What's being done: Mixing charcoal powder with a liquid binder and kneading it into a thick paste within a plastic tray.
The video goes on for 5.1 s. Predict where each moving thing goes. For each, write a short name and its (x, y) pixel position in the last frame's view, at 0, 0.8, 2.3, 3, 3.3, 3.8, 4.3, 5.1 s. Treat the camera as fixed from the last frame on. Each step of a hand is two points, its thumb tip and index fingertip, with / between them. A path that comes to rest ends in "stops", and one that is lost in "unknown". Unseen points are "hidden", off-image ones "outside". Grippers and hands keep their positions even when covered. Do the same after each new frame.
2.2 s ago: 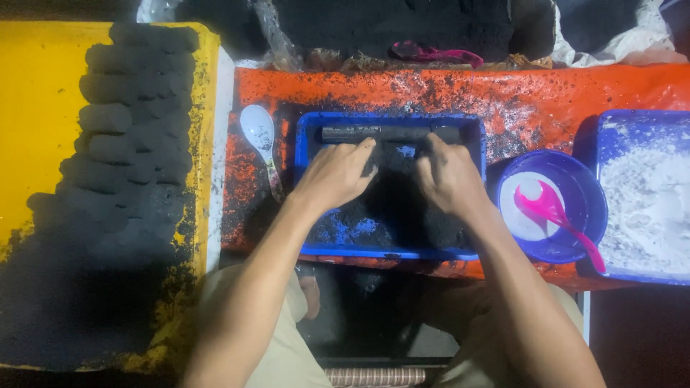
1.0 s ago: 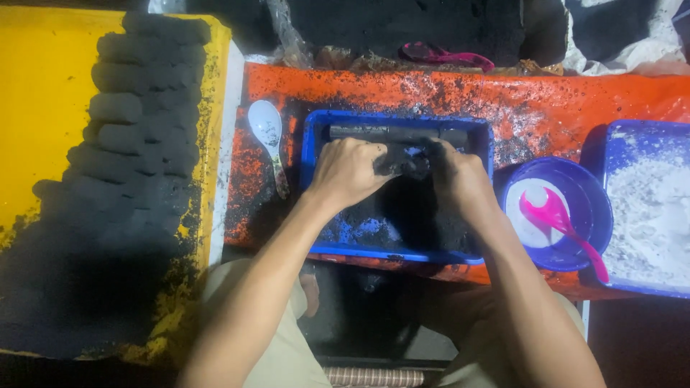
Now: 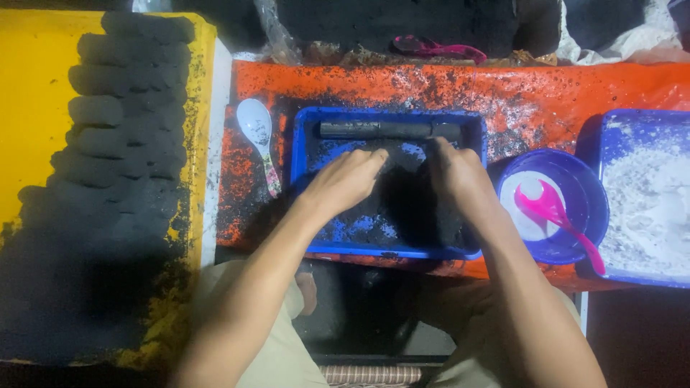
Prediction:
left hand: (368, 173)/(383, 161) (371, 177)/(372, 180) (372, 203)/(378, 177) (363, 182)/(373, 163) (359, 180)/(371, 165) (383, 185)/(377, 184) (363, 179)/(372, 171) (381, 182)/(372, 189)
right hand: (433, 162)/(430, 146) (424, 174)/(422, 158) (408, 197)/(406, 165) (414, 193)/(411, 157) (417, 169)/(420, 164) (409, 183)/(408, 158) (411, 169)/(416, 167) (406, 180)/(410, 178)

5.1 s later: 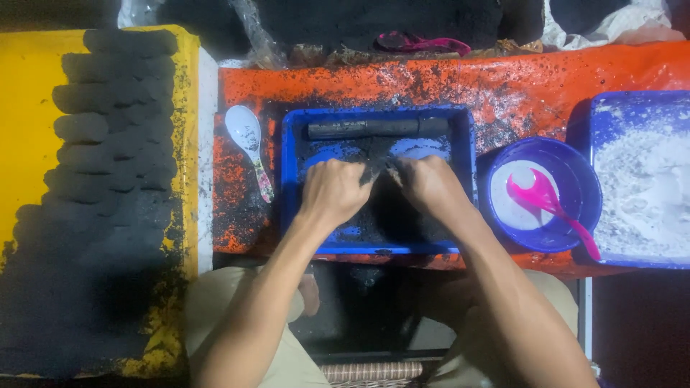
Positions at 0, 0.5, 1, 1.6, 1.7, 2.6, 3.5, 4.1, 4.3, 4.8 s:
left hand: (367, 181)/(359, 188) (346, 183)/(355, 171) (364, 178)/(360, 181) (351, 167)/(350, 178) (350, 166)/(346, 184) (343, 190)/(350, 180) (369, 221)/(382, 172) (358, 232)/(364, 169) (362, 219)/(373, 167) (360, 203)/(370, 174)
right hand: (395, 178)/(399, 175) (401, 174)/(400, 167) (410, 156)/(410, 158) (401, 173)/(405, 174) (408, 173)/(412, 177) (401, 177)/(406, 170) (387, 221)/(382, 173) (387, 235)/(394, 163) (381, 219)/(379, 168) (393, 190)/(388, 163)

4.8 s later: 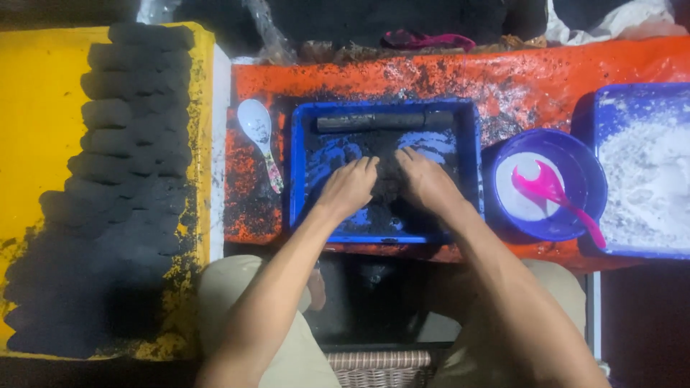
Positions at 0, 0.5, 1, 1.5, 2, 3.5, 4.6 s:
left hand: (367, 192)/(377, 164) (365, 167)/(369, 162) (349, 161)/(361, 144) (358, 160)/(370, 140) (355, 159)/(359, 162) (369, 215)/(371, 147) (364, 190)/(366, 178)
right hand: (400, 180)/(394, 153) (416, 164)/(414, 140) (418, 158)/(419, 138) (406, 145)/(408, 130) (400, 131)/(414, 149) (406, 209)/(420, 142) (401, 188)/(387, 158)

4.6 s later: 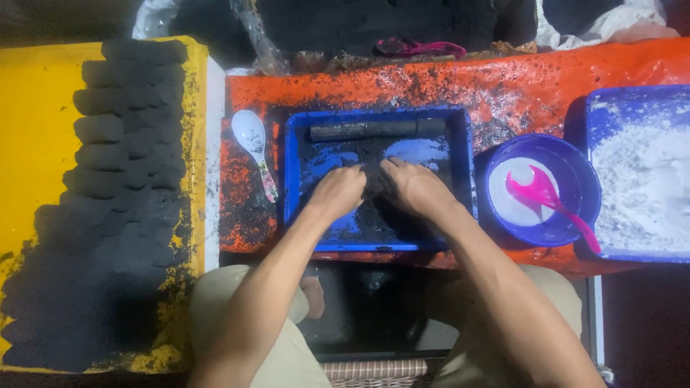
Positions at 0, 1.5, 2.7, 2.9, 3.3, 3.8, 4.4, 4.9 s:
left hand: (358, 197)/(360, 186) (348, 166)/(351, 167) (346, 160)/(359, 136) (352, 165)/(361, 155) (355, 165)/(359, 139) (363, 153)/(359, 169) (357, 177)/(355, 177) (381, 224)/(354, 158)
right hand: (394, 195)/(380, 165) (390, 171)/(384, 146) (397, 152)/(406, 170) (398, 152)/(399, 139) (399, 158)/(400, 152) (401, 152)/(401, 156) (402, 159)/(410, 155) (403, 161)/(399, 148)

